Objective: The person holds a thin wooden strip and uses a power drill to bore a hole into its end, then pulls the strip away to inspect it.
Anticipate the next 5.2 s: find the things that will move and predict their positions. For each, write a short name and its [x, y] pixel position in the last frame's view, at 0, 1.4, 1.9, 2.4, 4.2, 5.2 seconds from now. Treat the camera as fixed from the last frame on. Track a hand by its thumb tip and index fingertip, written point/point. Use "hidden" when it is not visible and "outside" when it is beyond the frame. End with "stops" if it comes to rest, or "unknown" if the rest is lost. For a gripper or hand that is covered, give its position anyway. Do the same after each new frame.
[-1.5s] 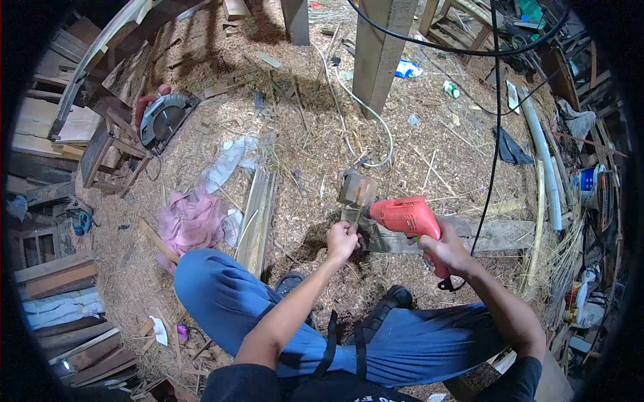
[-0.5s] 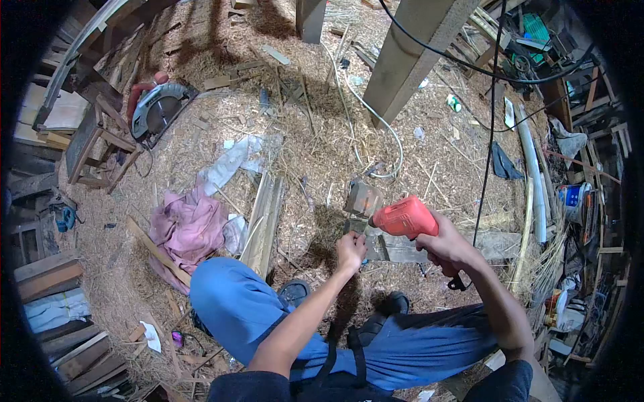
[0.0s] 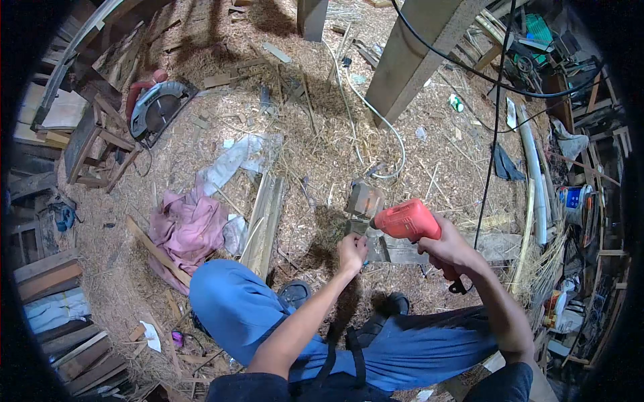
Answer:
right hand: [418, 241]/[415, 214] [420, 243]/[416, 220] [418, 242]/[414, 219] [418, 243]/[414, 223] [417, 243]/[412, 219] [416, 255]/[414, 228]

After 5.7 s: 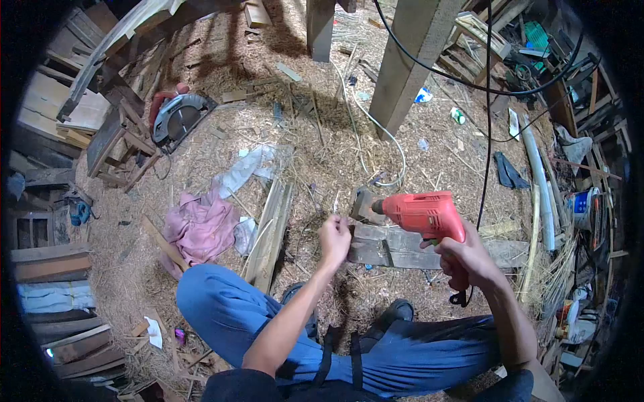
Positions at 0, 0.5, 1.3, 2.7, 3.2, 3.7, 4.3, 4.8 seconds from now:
red power drill: [428, 215] [438, 208] [443, 209] [440, 229] [424, 233] stops
thin wooden strip: [336, 206] [348, 175] [349, 170] [372, 227] stops
left hand: [346, 215]/[347, 218] [344, 198]/[351, 199] [344, 194]/[355, 194] [364, 239]/[368, 246] stops
right hand: [439, 246]/[432, 225] [453, 249]/[444, 214] [455, 262]/[448, 223] [447, 254]/[443, 225] [432, 257]/[426, 233] stops

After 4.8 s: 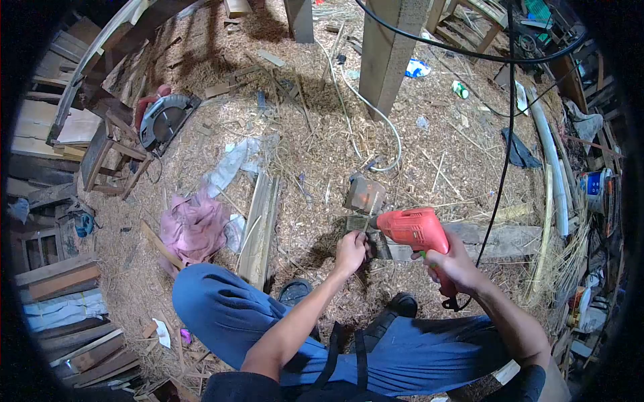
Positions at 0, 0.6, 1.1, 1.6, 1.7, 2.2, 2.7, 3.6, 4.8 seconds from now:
red power drill: [418, 229] [417, 229] [417, 229] [413, 226] [411, 227] [400, 229] [392, 224] [400, 221] [395, 220]
right hand: [428, 256]/[422, 228] [427, 256]/[421, 231] [426, 255]/[420, 230] [419, 255]/[418, 225] [417, 257]/[417, 229] [405, 257]/[409, 231] [396, 253]/[401, 221] [404, 246]/[408, 221] [400, 243]/[401, 228]

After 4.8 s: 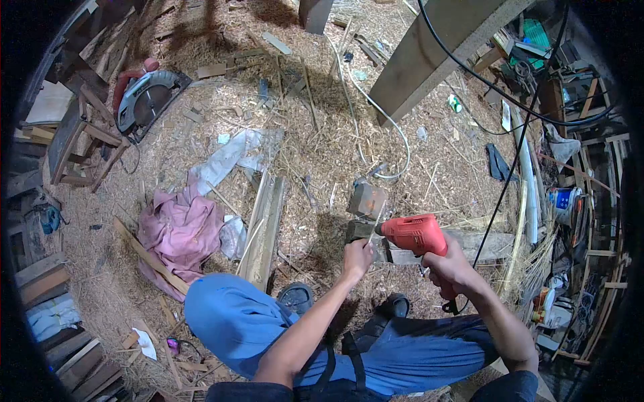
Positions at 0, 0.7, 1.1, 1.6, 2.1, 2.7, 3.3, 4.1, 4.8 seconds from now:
red power drill: [419, 234] [419, 233] [425, 239] [464, 233] [478, 239] [481, 237] [447, 247] [435, 245] [434, 245]
thin wooden strip: [377, 221] [377, 220] [378, 223] [381, 195] [375, 169] [391, 182] [377, 220] stops
left hand: [369, 239]/[369, 246] [371, 242]/[372, 242] [372, 239]/[374, 243] [378, 217]/[379, 218] [374, 205]/[379, 196] [387, 215]/[390, 210] [373, 238]/[376, 240] stops
right hand: [424, 256]/[423, 241] [425, 256]/[423, 238] [432, 264]/[431, 251] [471, 270]/[463, 245] [482, 282]/[480, 237] [485, 277]/[483, 233] [454, 272]/[447, 248] [443, 269]/[437, 248] [442, 268]/[436, 246]

